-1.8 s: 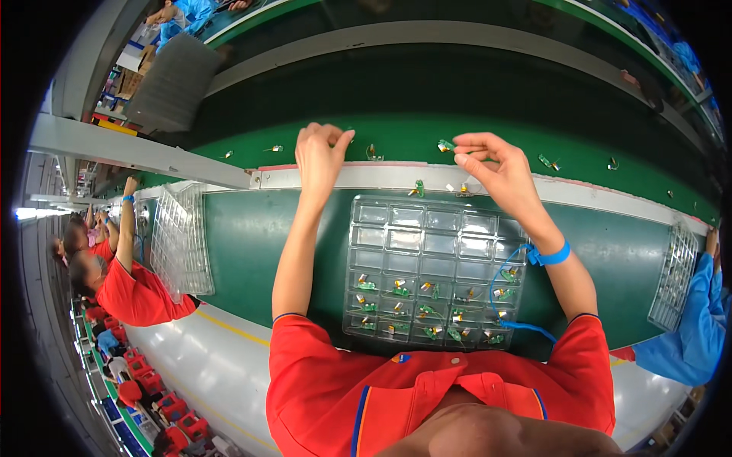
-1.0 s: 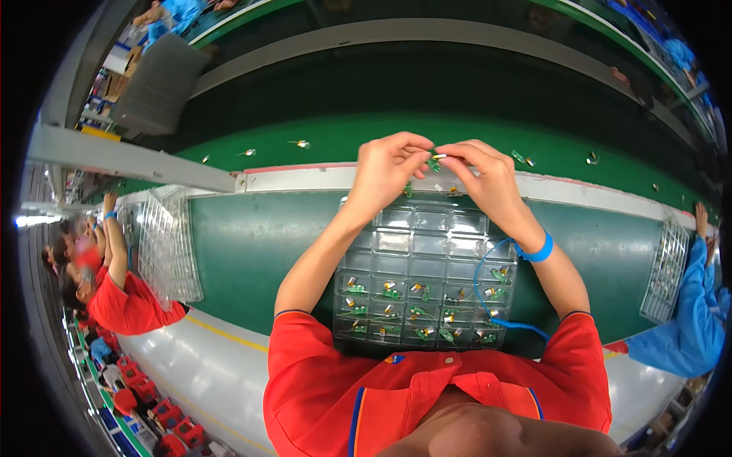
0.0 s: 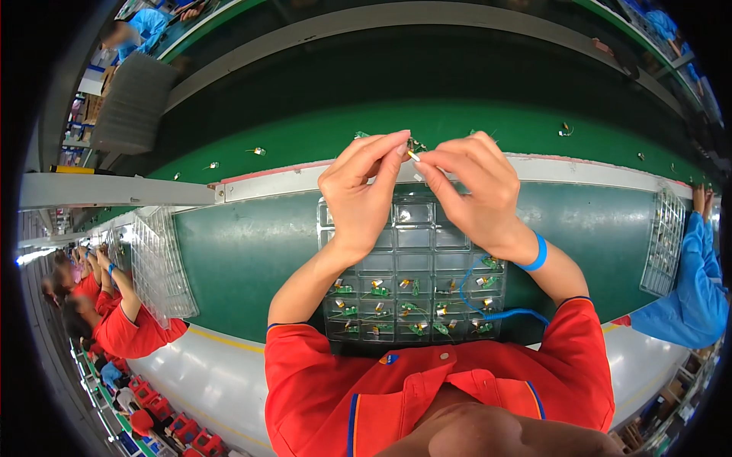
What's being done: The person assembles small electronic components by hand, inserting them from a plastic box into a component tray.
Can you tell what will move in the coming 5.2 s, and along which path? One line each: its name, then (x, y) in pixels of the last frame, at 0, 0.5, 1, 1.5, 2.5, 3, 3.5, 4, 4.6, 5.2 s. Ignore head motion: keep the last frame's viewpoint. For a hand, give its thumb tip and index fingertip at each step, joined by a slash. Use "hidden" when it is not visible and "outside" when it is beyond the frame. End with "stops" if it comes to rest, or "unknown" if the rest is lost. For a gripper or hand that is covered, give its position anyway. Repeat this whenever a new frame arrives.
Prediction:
small green circuit board with wire: (413, 150) (418, 146) (423, 146) (420, 147) (386, 126) (254, 150) stops
small green circuit board with wire: (361, 136) (361, 136) (361, 136) (361, 136) (305, 148) (305, 139) (382, 142) (385, 142) (391, 143) (396, 139)
left hand: (399, 150)/(406, 134) (409, 156)/(409, 134) (404, 155)/(400, 134) (407, 154)/(404, 136) (298, 143)/(295, 138) (301, 140)/(305, 133) (375, 136)/(378, 128) (377, 140)/(383, 128) (388, 150)/(390, 129) (385, 152)/(389, 130)
right hand: (427, 167)/(429, 159) (426, 158)/(429, 149) (425, 159)/(433, 136) (424, 160)/(426, 143) (391, 129)/(390, 124) (387, 182)/(394, 177) (394, 152)/(395, 133) (407, 155)/(404, 144) (406, 143)/(409, 139) (407, 145)/(409, 140)

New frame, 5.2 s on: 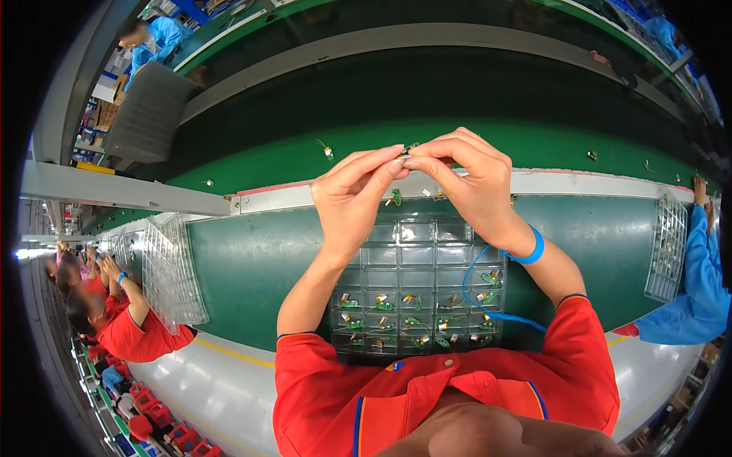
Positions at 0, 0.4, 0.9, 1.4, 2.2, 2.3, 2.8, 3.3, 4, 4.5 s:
small green circuit board with wire: (407, 154) (405, 154) (407, 153) (403, 150) hidden hidden hidden hidden (335, 156) (335, 156)
small green circuit board with wire: (412, 155) (412, 155) (412, 155) (336, 164) (388, 151) (389, 150) (397, 155) (399, 164) (403, 150) (401, 151)
left hand: (396, 167)/(400, 147) (392, 162)/(392, 142) (394, 160)/(393, 143) (326, 158)/(330, 148) (382, 162)/(378, 157) (383, 164)/(380, 156) (381, 157)/(384, 148) (387, 159)/(391, 151) (390, 155)/(391, 142) (388, 154)/(391, 145)
right hand: (417, 161)/(418, 156) (418, 165)/(414, 140) (415, 163)/(410, 142) (407, 150)/(407, 143) (399, 160)/(393, 139) (400, 161)/(393, 139) (409, 161)/(410, 148) (414, 173)/(410, 165) (411, 159)/(416, 146) (409, 163)/(409, 145)

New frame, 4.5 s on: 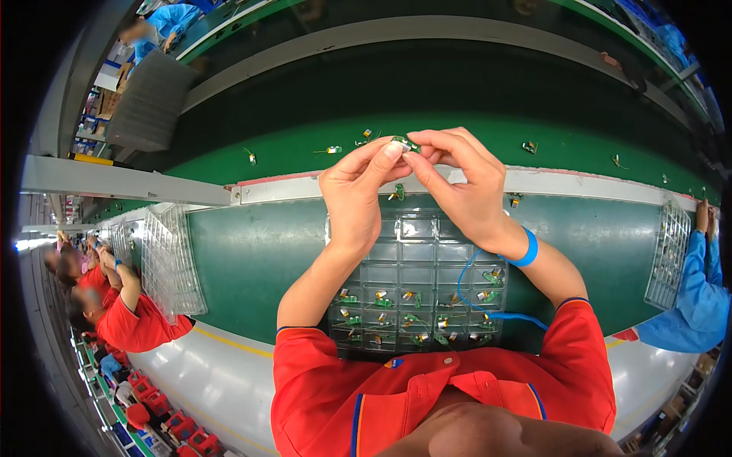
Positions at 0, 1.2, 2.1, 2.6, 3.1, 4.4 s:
small green circuit board with wire: (406, 144) (405, 159) (408, 147) hidden hidden hidden
small green circuit board with wire: (366, 136) (366, 136) (370, 138) (396, 132) (393, 131) (402, 137)
left hand: (393, 148)/(396, 138) (391, 154)/(391, 147) (360, 144)/(360, 138) (392, 142)/(394, 128) (387, 139)/(392, 127) (393, 136)/(398, 128)
right hand: (414, 157)/(415, 139) (415, 164)/(413, 156) (413, 142)/(410, 123) (405, 136)/(405, 121) (412, 149)/(397, 130) (408, 144)/(412, 146)

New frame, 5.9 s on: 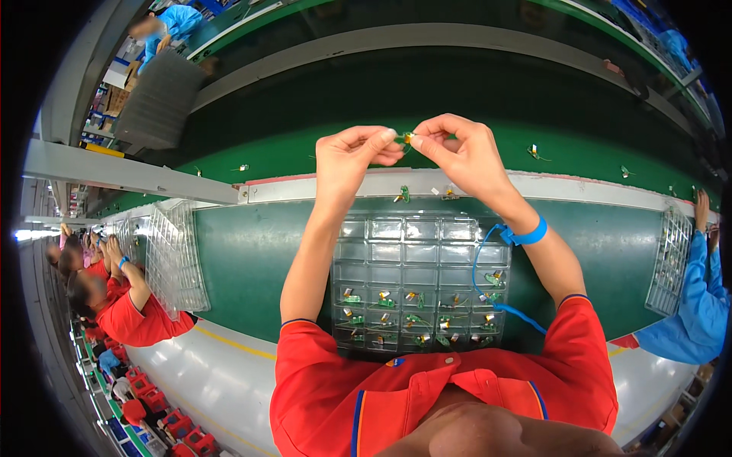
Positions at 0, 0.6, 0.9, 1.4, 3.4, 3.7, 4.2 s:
small green circuit board with wire: (407, 138) (429, 141) hidden hidden (338, 117) stops
small green circuit board with wire: hidden hidden (376, 141) (395, 135) (410, 144) (408, 143) (413, 138)
left hand: (389, 133)/(392, 132) (374, 152)/(378, 144) (372, 145)/(374, 135) (393, 144)/(396, 129) (393, 146)/(397, 133) stops
right hand: (416, 142)/(419, 138) (429, 147)/(432, 144) (406, 142)/(413, 137) (414, 142)/(409, 131) (417, 159)/(426, 138) (417, 154)/(422, 137) (425, 142)/(428, 135)

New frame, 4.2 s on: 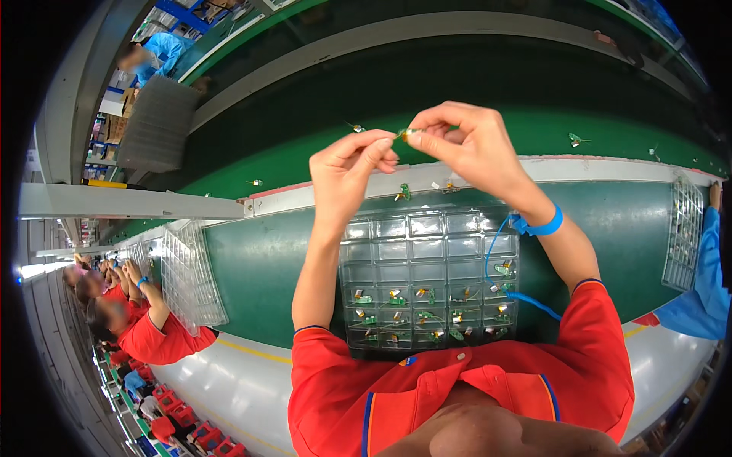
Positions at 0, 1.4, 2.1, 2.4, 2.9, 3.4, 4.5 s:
small green circuit board with wire: (405, 135) hidden hidden hidden hidden (272, 165) (272, 165)
small green circuit board with wire: hidden (419, 148) (422, 138) (425, 130) (415, 127) (417, 131) (421, 140)
left hand: (383, 141)/(389, 133) (408, 150)/(406, 140) (421, 145)/(418, 138) (411, 134)/(414, 131) (407, 128)/(409, 114) (415, 139)/(413, 125) (410, 143)/(413, 132)
right hand: (416, 138)/(419, 130) (442, 134)/(444, 128) (431, 131)/(427, 118) (441, 113)/(447, 108) (426, 142)/(432, 120) (436, 145)/(429, 127) (447, 147)/(438, 133)

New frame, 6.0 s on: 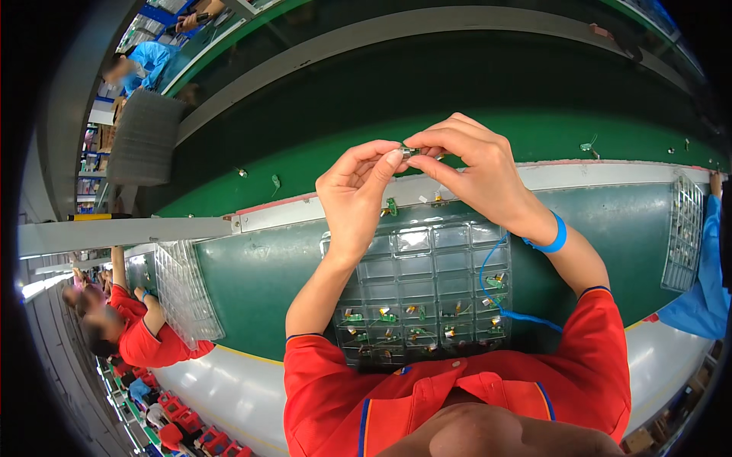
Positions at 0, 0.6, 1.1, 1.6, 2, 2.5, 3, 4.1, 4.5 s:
small green circuit board with wire: (407, 151) (409, 149) (319, 163) stops
small green circuit board with wire: hidden hidden hidden (406, 153) (405, 147) (406, 147) (402, 145) (354, 154) (334, 160)
left hand: (396, 157)/(395, 143) (397, 157)/(397, 146) (354, 154)/(353, 140) (399, 151)/(398, 150) (395, 145)/(399, 141) (398, 149)/(401, 139) (396, 148)/(396, 138) (351, 150)/(348, 147) (380, 205)/(390, 197)
right hand: (420, 160)/(415, 142) (419, 152)/(417, 146) (430, 157)/(435, 139) (426, 158)/(432, 143) (419, 146)/(419, 135) (420, 156)/(422, 148) (415, 153)/(417, 144) (409, 176)/(411, 166) (412, 199)/(413, 191)

